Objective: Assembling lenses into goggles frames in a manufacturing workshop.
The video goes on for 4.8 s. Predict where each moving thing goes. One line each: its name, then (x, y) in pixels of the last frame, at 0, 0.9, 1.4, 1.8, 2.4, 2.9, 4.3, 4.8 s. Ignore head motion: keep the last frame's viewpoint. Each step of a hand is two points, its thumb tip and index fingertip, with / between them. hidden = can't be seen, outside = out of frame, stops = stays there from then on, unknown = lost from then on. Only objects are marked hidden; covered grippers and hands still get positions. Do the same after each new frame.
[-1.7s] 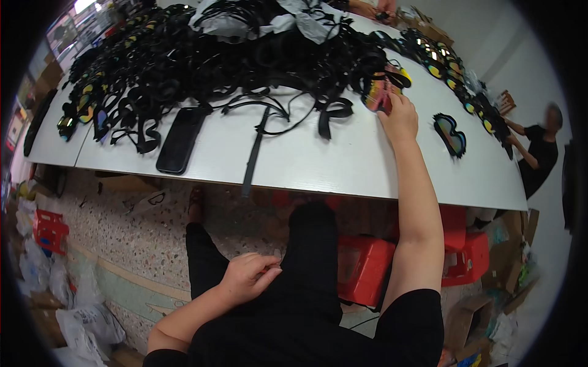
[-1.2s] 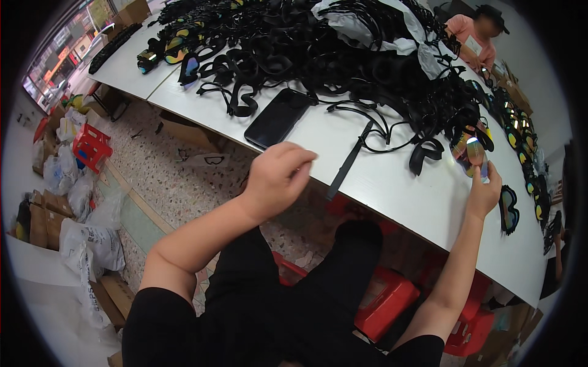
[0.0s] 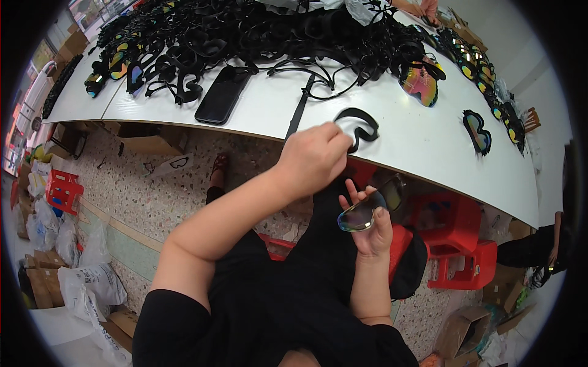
rainbow mirrored goggle lens: (369, 207) (317, 238) (310, 240) (304, 239) (282, 227) (282, 230) (277, 238) (275, 241)
black soft goggle body frame: (356, 128) (285, 231) (271, 224) (276, 229) (262, 221) (267, 225) (266, 235) (265, 237)
left hand: (340, 151)/(345, 145) (270, 238)/(271, 232) (243, 220)/(246, 211) (251, 218)/(259, 217) (246, 198)/(251, 203) (257, 208)/(262, 209) (265, 250)/(272, 221) (266, 259)/(274, 223)
right hand: (378, 211)/(368, 187) (325, 233)/(315, 219) (316, 238)/(305, 223) (305, 243)/(303, 225) (286, 241)/(293, 222) (288, 241)/(297, 224) (284, 249)/(289, 231) (283, 250)/(291, 235)

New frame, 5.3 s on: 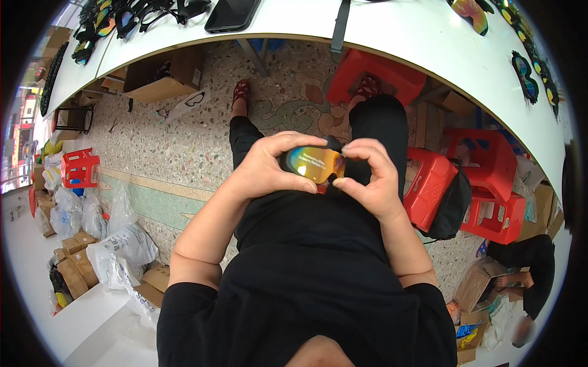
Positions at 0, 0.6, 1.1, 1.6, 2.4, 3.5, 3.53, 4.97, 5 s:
rainbow mirrored goggle lens: (325, 165) (325, 176) (321, 165) (314, 164) (322, 180) (317, 169) (316, 168) (321, 151) (321, 150)
black soft goggle body frame: (322, 162) (322, 173) (321, 166) (314, 167) (322, 184) (317, 174) (316, 172) (322, 156) (322, 156)
left hand: (314, 193)/(321, 145) (311, 206)/(322, 153) (311, 190)/(317, 144) (306, 183)/(310, 141) (318, 203)/(320, 157) (307, 175)/(307, 150) (306, 172)/(305, 148) (317, 162)/(299, 138) (316, 161)/(297, 137)
right hand: (335, 181)/(347, 154) (346, 172)/(338, 160) (337, 183)/(338, 153) (326, 199)/(332, 157) (331, 209)/(334, 165) (363, 173)/(341, 155) (365, 174)/(343, 156) (366, 171)/(354, 141) (367, 172)/(354, 140)

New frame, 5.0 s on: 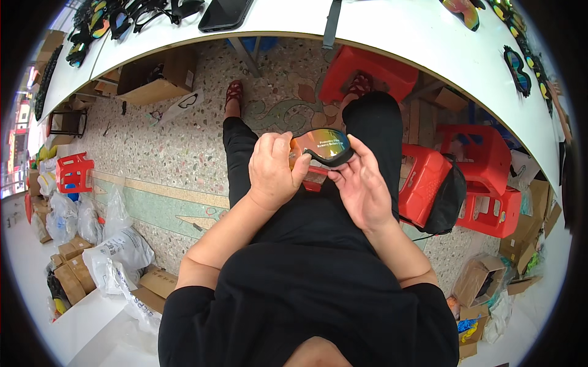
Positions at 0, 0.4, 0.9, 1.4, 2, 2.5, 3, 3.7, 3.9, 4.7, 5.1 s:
rainbow mirrored goggle lens: (314, 146) (312, 136) (325, 149) (334, 155) (333, 157) (320, 153) (323, 169) (324, 171) (323, 154) (310, 154) (314, 154)
black soft goggle body frame: (315, 151) (313, 141) (325, 155) (334, 160) (334, 162) (321, 159) (322, 173) (320, 173) (319, 159) (302, 156) (306, 158)
left hand: (309, 157)/(290, 134) (313, 149)/(291, 132) (326, 164)/(306, 139) (342, 180)/(314, 144) (342, 185)/(313, 145) (312, 162)/(302, 137) (317, 183)/(310, 155) (311, 147)/(308, 147) (244, 118)/(259, 111) (319, 166)/(316, 155) (320, 172)/(322, 158)
right hand: (361, 166)/(347, 135) (320, 201)/(338, 142) (350, 159)/(347, 162) (334, 168)/(338, 154) (333, 165)/(335, 153) (337, 217)/(339, 208) (327, 182)/(331, 153) (321, 188)/(333, 159) (328, 177)/(341, 151) (314, 175)/(330, 151) (304, 170)/(309, 142)

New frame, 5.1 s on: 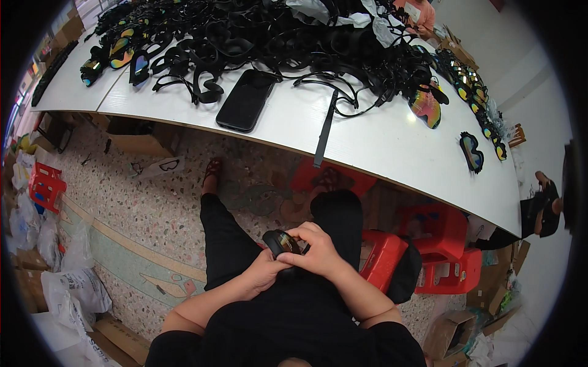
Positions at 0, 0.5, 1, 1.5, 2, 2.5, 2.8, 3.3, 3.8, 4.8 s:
rainbow mirrored goggle lens: (289, 244) (281, 235) (276, 229) (308, 239) (307, 236) (306, 242) (294, 226) (327, 241) (333, 249) (337, 254)
black soft goggle body frame: (282, 247) (273, 237) (267, 233) (300, 240) (299, 237) (297, 244) (288, 232) (326, 243) (332, 252) (336, 257)
thin black goggle outer rim: (325, 86) (329, 84) (318, 186) (306, 243) (316, 236) (308, 244) (298, 230) (329, 239) (337, 252) (341, 255)
left hand: (293, 259)/(295, 247) (290, 247)/(291, 242) (288, 244)/(289, 227) (317, 252)/(317, 240) (316, 252)/(317, 241) (314, 259)/(316, 242) (302, 238)/(304, 229) (274, 232)/(275, 227) (342, 248)/(331, 232) (341, 255)/(336, 237)
right hand: (281, 257)/(287, 235) (354, 93)/(360, 91) (331, 223)/(338, 217) (330, 248)/(329, 237) (335, 250)/(330, 236) (323, 249)/(318, 239) (307, 251)/(304, 246) (352, 236)/(351, 233) (337, 236)/(335, 229) (344, 257)/(343, 243)

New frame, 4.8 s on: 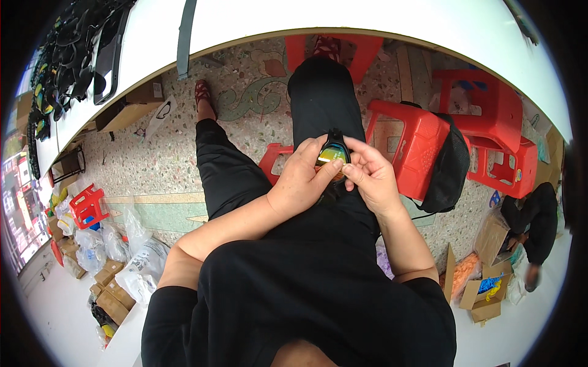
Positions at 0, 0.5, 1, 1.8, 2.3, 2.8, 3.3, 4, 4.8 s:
rainbow mirrored goggle lens: (333, 162) (327, 166) (326, 169) (334, 172) (326, 171) (328, 164) (333, 174) (330, 172) (345, 188)
black soft goggle body frame: (332, 168) (327, 171) (324, 173) (330, 176) (324, 175) (326, 170) (331, 178) (327, 182) (343, 192)
thin black goggle outer rim: (334, 168) (328, 170) (327, 171) (334, 171) (325, 171) (327, 167) (332, 176) (328, 178) (345, 184)
left hand: (338, 165)/(330, 136) (316, 163)/(313, 150) (308, 160)/(307, 153) (320, 165)/(319, 161) (312, 190)/(300, 183) (317, 178)/(303, 173) (325, 177)/(315, 164) (315, 160)/(312, 145) (344, 170)/(339, 167)
right hand: (343, 168)/(342, 144) (337, 164)/(336, 141) (337, 168)/(335, 145) (343, 149)/(348, 149) (330, 187)/(344, 162) (331, 179)/(348, 148) (353, 178)/(326, 151) (335, 183)/(350, 157) (350, 172)/(359, 166)

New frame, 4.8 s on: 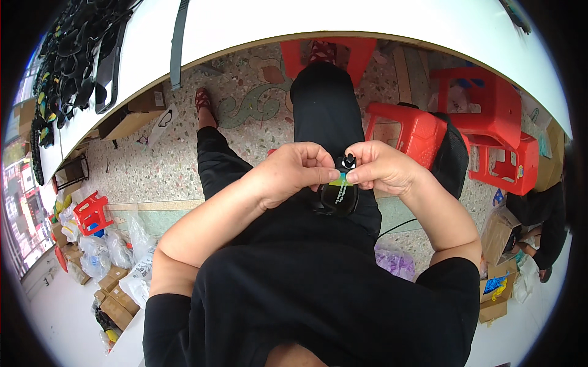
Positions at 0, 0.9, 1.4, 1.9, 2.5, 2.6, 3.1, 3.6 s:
rainbow mirrored goggle lens: (339, 191) (338, 190) (338, 182) (329, 182) (301, 188) (303, 187) (306, 198) (307, 206)
black soft goggle body frame: (337, 195) (335, 197) (336, 188) (327, 185) (303, 193) (304, 192) (306, 204) (307, 211)
thin black goggle outer rim: (339, 187) (337, 188) (336, 183) (328, 182) (302, 189) (304, 188) (306, 200) (308, 208)
left hand: (337, 174)/(332, 171) (334, 174)/(328, 172) (323, 182)/(314, 177) (321, 191)/(306, 181) (295, 196)/(291, 166) (298, 193)/(292, 171) (301, 207)/(292, 179) (303, 227)/(291, 193)
right hand: (344, 175)/(353, 169) (343, 177)/(352, 168) (333, 192)/(349, 161) (327, 180)/(332, 148) (324, 188)/(328, 170) (320, 208)/(326, 190) (320, 215)/(325, 195) (322, 219)/(325, 193)

